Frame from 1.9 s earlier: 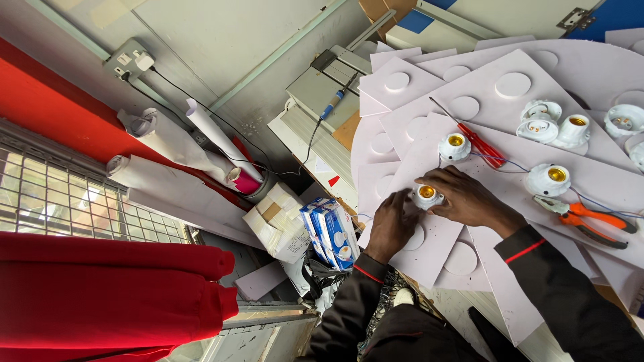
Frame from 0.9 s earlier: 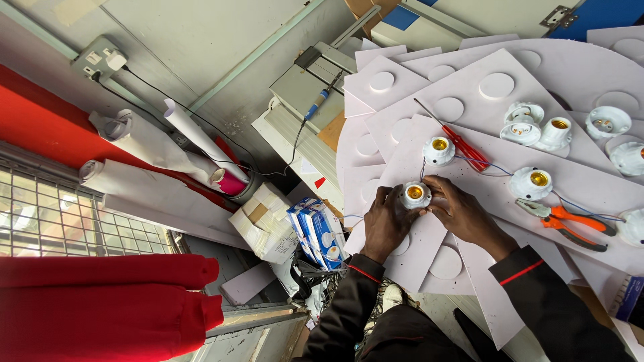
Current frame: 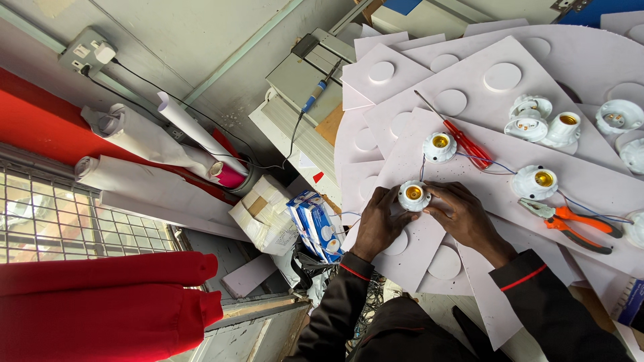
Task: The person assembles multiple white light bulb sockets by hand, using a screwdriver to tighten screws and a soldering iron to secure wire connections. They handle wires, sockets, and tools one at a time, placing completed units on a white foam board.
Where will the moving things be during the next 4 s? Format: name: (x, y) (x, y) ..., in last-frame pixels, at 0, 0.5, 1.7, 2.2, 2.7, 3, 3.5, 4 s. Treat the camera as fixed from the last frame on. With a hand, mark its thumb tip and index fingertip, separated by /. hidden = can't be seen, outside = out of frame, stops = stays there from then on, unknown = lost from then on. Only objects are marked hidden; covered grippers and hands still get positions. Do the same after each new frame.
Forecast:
white bulb socket: (414, 195) (413, 197) (414, 196) (414, 196) (406, 182) (407, 168) stops
orange-handled pliers: (563, 219) (563, 219) (563, 219) (563, 219) (563, 219) (563, 219) (550, 214) (491, 218)
thin blue and brown wires: (351, 213) (351, 213) (368, 217) (369, 217) (392, 204) (393, 192) (393, 180) (375, 177)
left hand: (418, 214)/(401, 185) (414, 213)/(399, 188) (409, 221)/(398, 207) (405, 215)/(401, 214) (395, 210)/(393, 210) (394, 198)/(394, 199) (399, 189)/(403, 190) (377, 183)/(378, 182)
right hand: (425, 208)/(424, 187) (423, 209)/(424, 193) (431, 182)/(422, 184) (430, 183)/(423, 187) (415, 190)/(407, 176) (418, 176)/(402, 154) (543, 235)/(550, 201) (503, 227)/(480, 202)

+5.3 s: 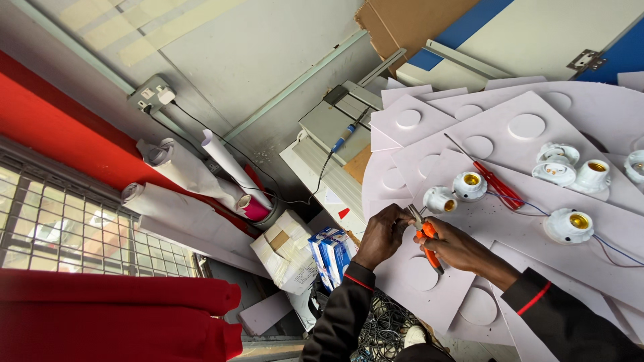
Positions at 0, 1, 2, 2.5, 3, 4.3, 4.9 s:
orange-handled pliers: (426, 234) (428, 229) (432, 217) (435, 214) (433, 216) (435, 232) (422, 233)
thin blue and brown wires: (408, 216) (402, 206) (397, 199) (407, 203) (411, 206) (400, 214) (394, 216)
left hand: (413, 218)/(412, 218) (394, 203)/(404, 203) (392, 193)/(403, 196) (419, 214)/(414, 216) (417, 212)/(418, 212) (406, 226)/(408, 226) (409, 229)/(410, 231)
right hand: (420, 239)/(419, 232) (423, 252)/(417, 234) (422, 227)/(419, 212) (424, 235)/(418, 208) (426, 238)/(425, 219) (454, 250)/(443, 247) (423, 245)/(422, 241)

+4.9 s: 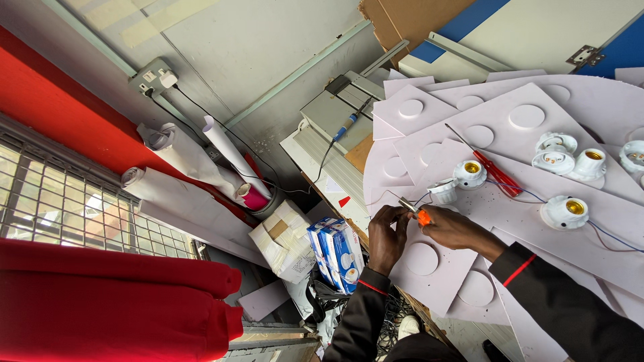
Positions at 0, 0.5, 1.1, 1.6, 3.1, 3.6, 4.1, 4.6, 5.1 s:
orange-handled pliers: (423, 216) (425, 206) (419, 204) (428, 200) (505, 218) stops
thin blue and brown wires: (396, 199) (402, 192) (390, 182) (390, 182) (421, 199) (411, 196) (407, 195) (410, 199) (399, 207)
left hand: (411, 211)/(411, 213) (393, 208)/(411, 221) (384, 183)/(395, 185) (385, 181)/(396, 182) (421, 204)/(422, 203) (415, 213)/(421, 212) (404, 213)/(408, 210) (412, 205)/(413, 202) (402, 210)/(405, 210)
right hand: (424, 227)/(423, 224) (422, 228)/(419, 216) (414, 215)/(406, 213) (420, 207)/(414, 200) (432, 212)/(424, 206) (427, 210)/(424, 211) (460, 196)/(451, 185) (438, 204)/(447, 167) (437, 201)/(424, 189)

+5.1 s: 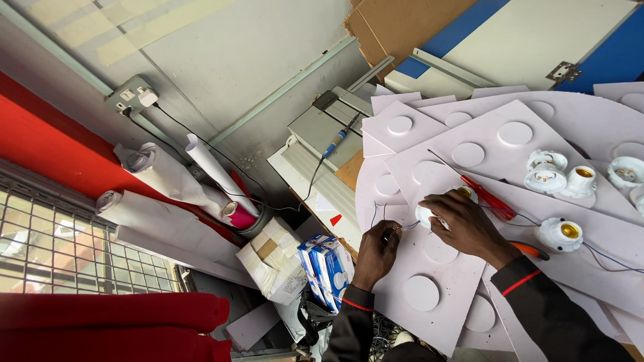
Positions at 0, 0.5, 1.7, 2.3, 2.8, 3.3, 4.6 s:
white bulb socket: (429, 214) (414, 222) (402, 226) (400, 227) (418, 231) (436, 234) (440, 230)
thin blue and brown wires: (396, 226) (382, 227) (380, 232) (373, 228) (384, 244) (384, 243) (404, 226)
left hand: (399, 230)/(403, 229) (393, 236)/(397, 235) (387, 238)/(387, 232) (390, 234)/(386, 227) (402, 244)/(408, 234) (422, 251)/(420, 230) (439, 229)/(441, 230)
right hand: (434, 219)/(420, 206) (418, 232)/(411, 211) (409, 239)/(404, 222) (406, 238)/(404, 226) (436, 238)/(430, 233) (439, 234)/(442, 234) (448, 235)/(446, 230)

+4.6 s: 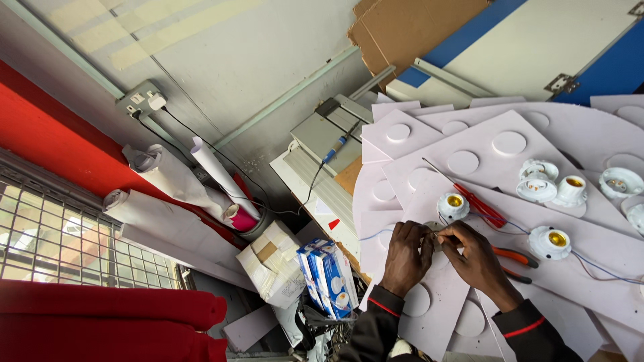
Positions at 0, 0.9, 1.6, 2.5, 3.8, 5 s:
thin blue and brown wires: (397, 231) (413, 224) (416, 225) (423, 229) (413, 225) (429, 216)
left hand: (430, 235)/(432, 236) (437, 233)/(439, 233) (435, 231)/(438, 232) (425, 229)/(428, 228) (412, 231)/(413, 222) (434, 222)/(436, 222)
right hand: (441, 242)/(438, 237) (444, 235)/(442, 225) (445, 230)/(444, 229) stops

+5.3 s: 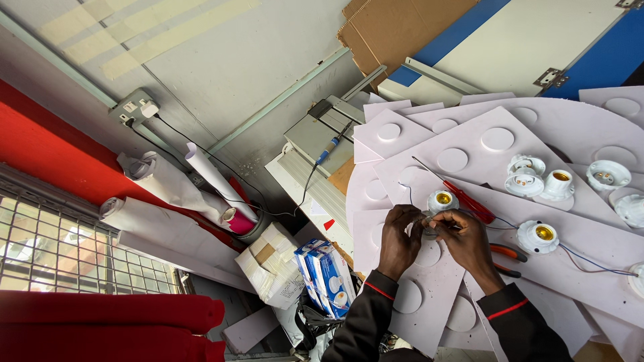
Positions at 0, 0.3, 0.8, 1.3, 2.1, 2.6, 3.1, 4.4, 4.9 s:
white bulb socket: (430, 227) (432, 227) (432, 225) (433, 225) (439, 221) (439, 223) (439, 226) (442, 230) (447, 228)
orange-handled pliers: (504, 257) (504, 257) (504, 257) (504, 257) (504, 257) (504, 257) (471, 245) stops
thin blue and brown wires: (421, 212) (424, 212) (427, 210) (427, 209) (434, 208) (436, 217) (420, 214) (442, 218) (447, 211)
left hand: (424, 219)/(425, 219) (425, 221)/(431, 223) (430, 219)/(431, 221) (433, 225)/(435, 218) (443, 225)/(443, 222) (444, 235)/(448, 229) (431, 222)/(431, 221) (436, 222)/(439, 221) (444, 219)/(452, 210)
right hand: (433, 224)/(432, 220) (435, 223)/(434, 216) (440, 222)/(435, 216) (441, 217)/(436, 214) (447, 222)/(445, 218) (450, 229)/(450, 226) (463, 241)/(458, 232) (458, 223)/(457, 219) (454, 223)/(459, 198)

